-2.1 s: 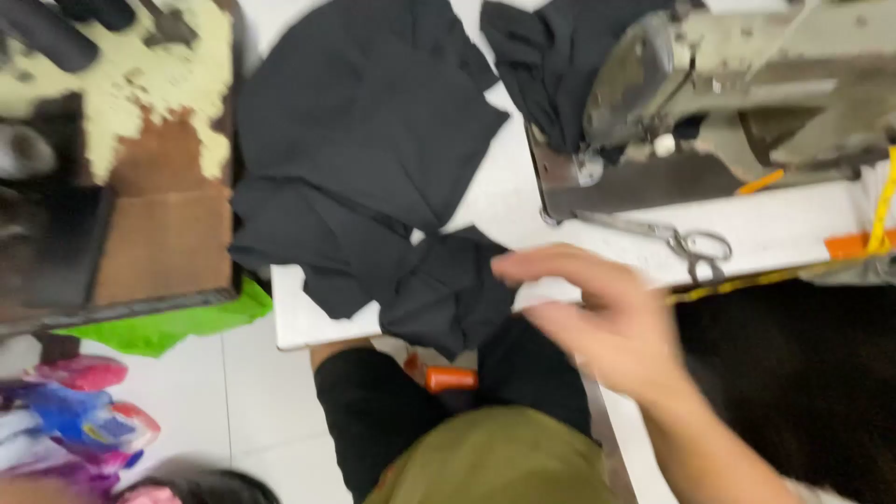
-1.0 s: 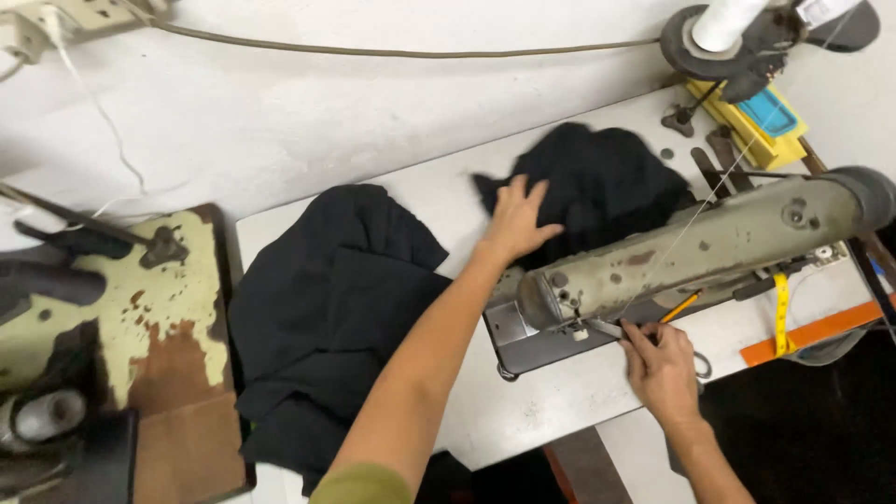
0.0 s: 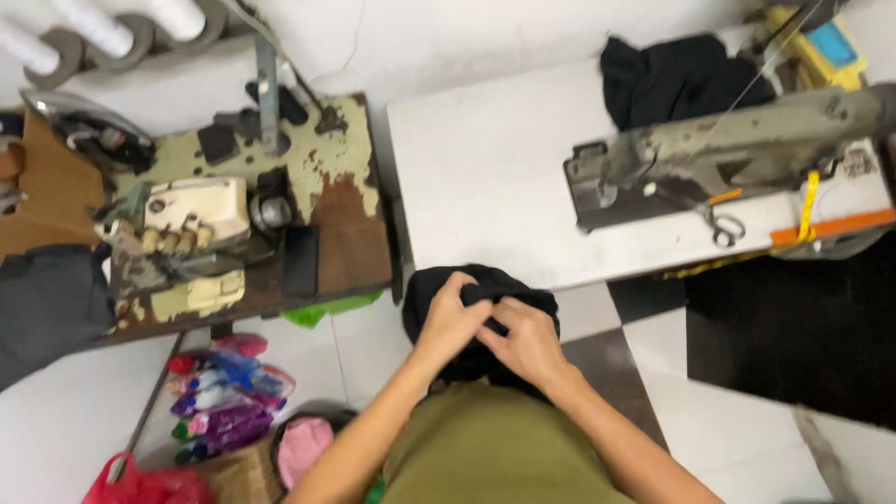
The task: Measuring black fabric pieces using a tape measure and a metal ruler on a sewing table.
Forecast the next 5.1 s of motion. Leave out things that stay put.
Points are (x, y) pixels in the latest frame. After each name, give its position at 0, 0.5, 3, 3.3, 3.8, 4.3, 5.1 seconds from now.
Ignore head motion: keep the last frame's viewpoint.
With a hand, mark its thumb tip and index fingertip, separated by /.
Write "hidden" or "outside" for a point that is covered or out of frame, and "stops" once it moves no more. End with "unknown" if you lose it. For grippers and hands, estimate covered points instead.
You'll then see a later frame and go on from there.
black trousers: (479, 311) (494, 337) (572, 449) (591, 356) (486, 275) (515, 209) (486, 213)
left hand: (477, 296)/(479, 280) (455, 289)/(459, 272) outside (550, 295)/(549, 282) (343, 104)/(344, 118) (468, 214)/(430, 197) (455, 156)/(434, 134)
right hand: (474, 322)/(478, 308) (543, 354)/(535, 351) outside (415, 301)/(413, 297) (860, 464)/(853, 398) (652, 356)/(660, 350) (544, 266)/(555, 237)

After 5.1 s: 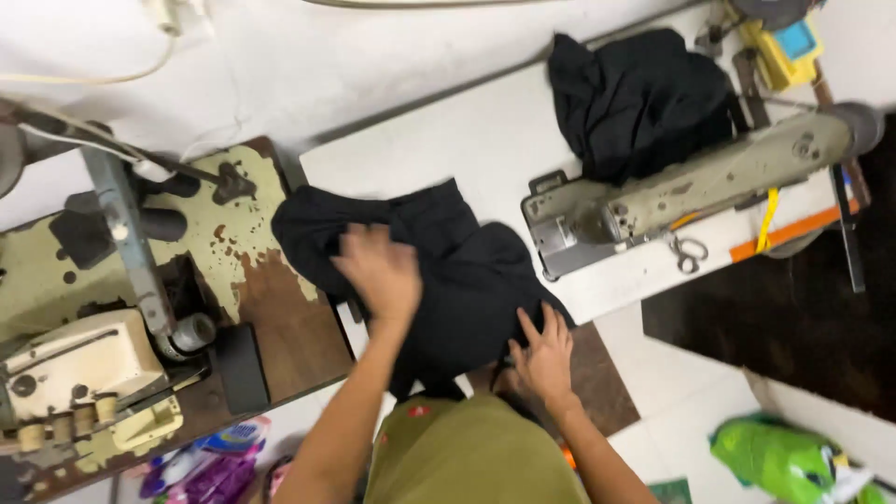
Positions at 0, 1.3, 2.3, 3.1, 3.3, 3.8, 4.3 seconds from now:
black trousers: (441, 280) (447, 231) (463, 236) (445, 227) (443, 229) (438, 225) (446, 238)
left hand: (396, 244)/(367, 225) (411, 371)/(404, 371) (406, 263)/(409, 250) (354, 290)/(356, 291) (403, 288)/(389, 299) (371, 305)/(386, 298) (358, 310)/(362, 313)
right hand: (514, 341)/(521, 308) (573, 321)/(583, 324) (576, 330)/(583, 337) (529, 261)/(542, 255) (528, 225)/(532, 228) (544, 250)/(549, 253) (560, 280)/(557, 284)

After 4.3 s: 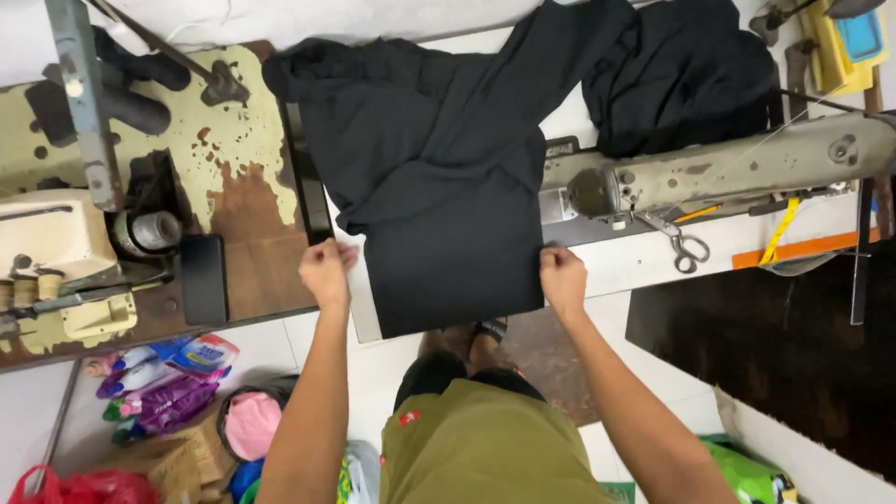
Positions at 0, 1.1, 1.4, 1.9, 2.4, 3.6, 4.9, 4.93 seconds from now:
black trousers: (441, 175) (431, 160) (415, 153) (414, 160) (426, 151) (439, 150) (554, 202) (554, 202)
yellow tape measure: (780, 232) (780, 232) (780, 232) (780, 232) (780, 232) (780, 232) (544, 353) (543, 353)
left hand: (335, 232)/(339, 236) (375, 217)/(379, 210) (338, 197)/(339, 207) (344, 215)/(343, 217) (368, 224)/(354, 230) (399, 254)/(370, 228) (420, 328)/(419, 337) (422, 328)/(421, 344)
right hand: (551, 243)/(547, 248) (517, 157)/(519, 158) (530, 137)/(530, 145) (517, 227)/(519, 235) (523, 225)/(535, 219) (492, 232)/(525, 193) (729, 347)/(737, 334) (742, 330)/(752, 315)

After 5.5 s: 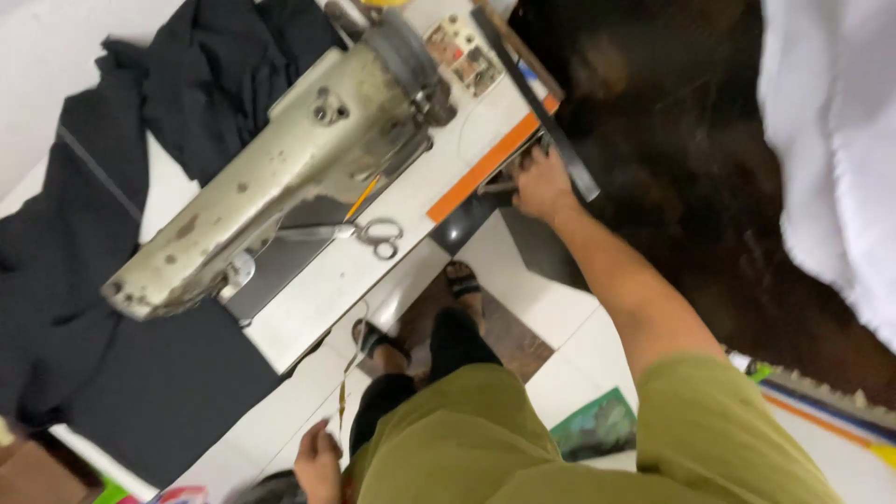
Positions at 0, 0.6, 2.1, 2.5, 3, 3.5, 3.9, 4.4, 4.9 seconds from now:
yellow tape measure: (343, 399) (510, 236) hidden hidden hidden (454, 273) (383, 316) (206, 427) (165, 452)
orange tailor's chalk: hidden hidden hidden hidden hidden (536, 177) (415, 334) (209, 423) (190, 422)
left hand: (324, 432)/(323, 422) (502, 178)/(503, 193) (504, 163)/(488, 180) (503, 173)/(491, 180) (499, 169)/(480, 183) (443, 285)/(433, 265) (337, 357)/(303, 325) outside outside
right hand: (511, 204)/(516, 175) (511, 208)/(517, 186) (517, 201)/(519, 189) (510, 173)/(517, 175) (520, 178)/(525, 181) (545, 174)/(558, 146) (388, 303)/(389, 332) (154, 404)/(166, 393) (102, 443)/(107, 437)

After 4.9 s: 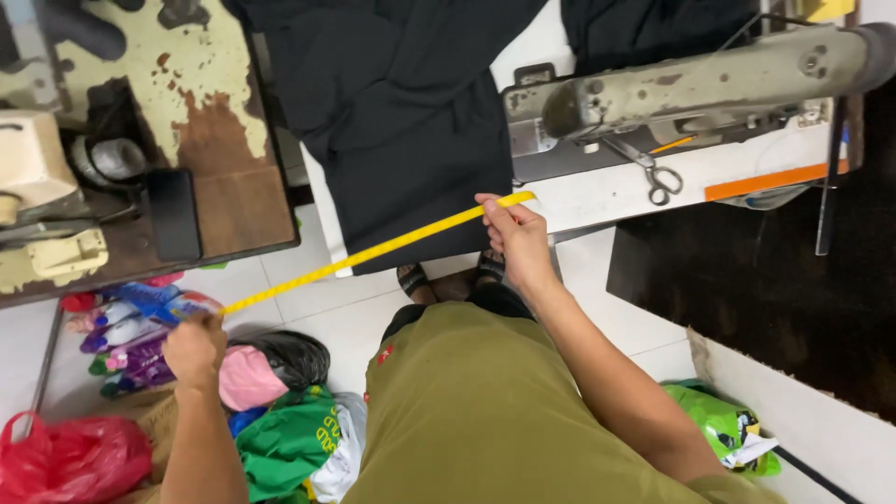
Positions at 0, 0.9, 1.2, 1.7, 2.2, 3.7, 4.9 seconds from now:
yellow tape measure: (378, 249) (390, 189) (361, 193) (346, 211) (483, 159) (400, 175) (401, 177)
orange tailor's chalk: (525, 230) (471, 217) hidden hidden hidden hidden hidden
left hand: (217, 317)/(212, 322) (385, 199)/(394, 198) (354, 195)/(357, 200) (347, 171)/(346, 176) (475, 158)/(473, 165) (319, 199)/(316, 202) (318, 203)/(309, 196)
right hand: (490, 202)/(482, 200) (454, 208)/(450, 191) (488, 174)/(492, 145) (486, 173)/(490, 142) (498, 185)/(502, 160) (487, 181)/(477, 149) (490, 189)/(480, 154)

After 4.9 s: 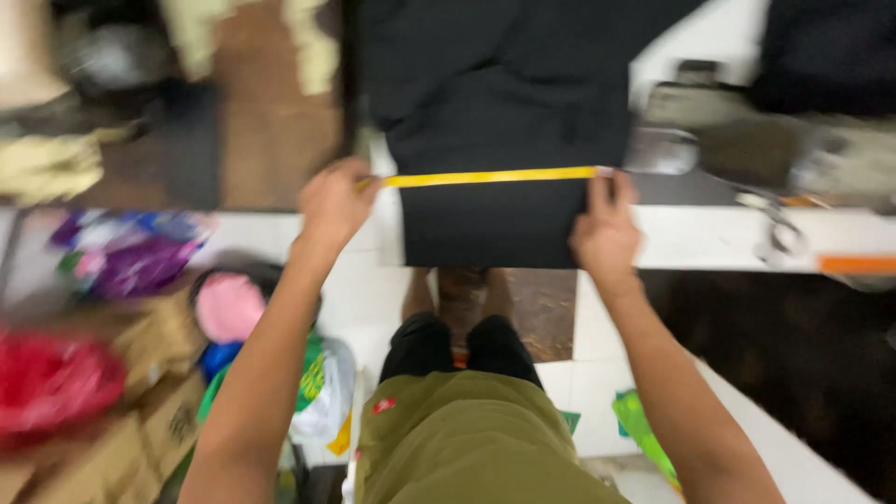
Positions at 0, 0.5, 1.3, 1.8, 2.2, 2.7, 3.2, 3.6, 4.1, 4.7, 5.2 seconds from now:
yellow tape measure: (490, 176) (486, 194) (490, 190) (487, 190) (485, 190) (480, 193) (524, 223) (513, 272) (503, 246) (434, 209) (432, 161)
orange tailor's chalk: hidden hidden (639, 188) (626, 181) (626, 171) (629, 260) hidden hidden hidden hidden hidden
left hand: (380, 183)/(370, 171) (593, 200)/(605, 179) (590, 199)/(608, 173) (590, 199)/(607, 174) (592, 199)/(609, 174) (595, 193)/(604, 175) (647, 215)/(651, 219) (561, 117)/(557, 67) (502, 105)/(488, 117) (425, 162)/(434, 158) (421, 35)/(422, 45)
right hand: (592, 216)/(595, 173) (594, 218)/(601, 178) (635, 182)/(642, 168) (627, 181)/(630, 178) (624, 171)/(626, 174) (627, 256)/(626, 254) (634, 220)/(613, 228) (585, 260)/(578, 257) (559, 209)/(548, 207) (433, 231)/(427, 231) (437, 251)/(423, 269)

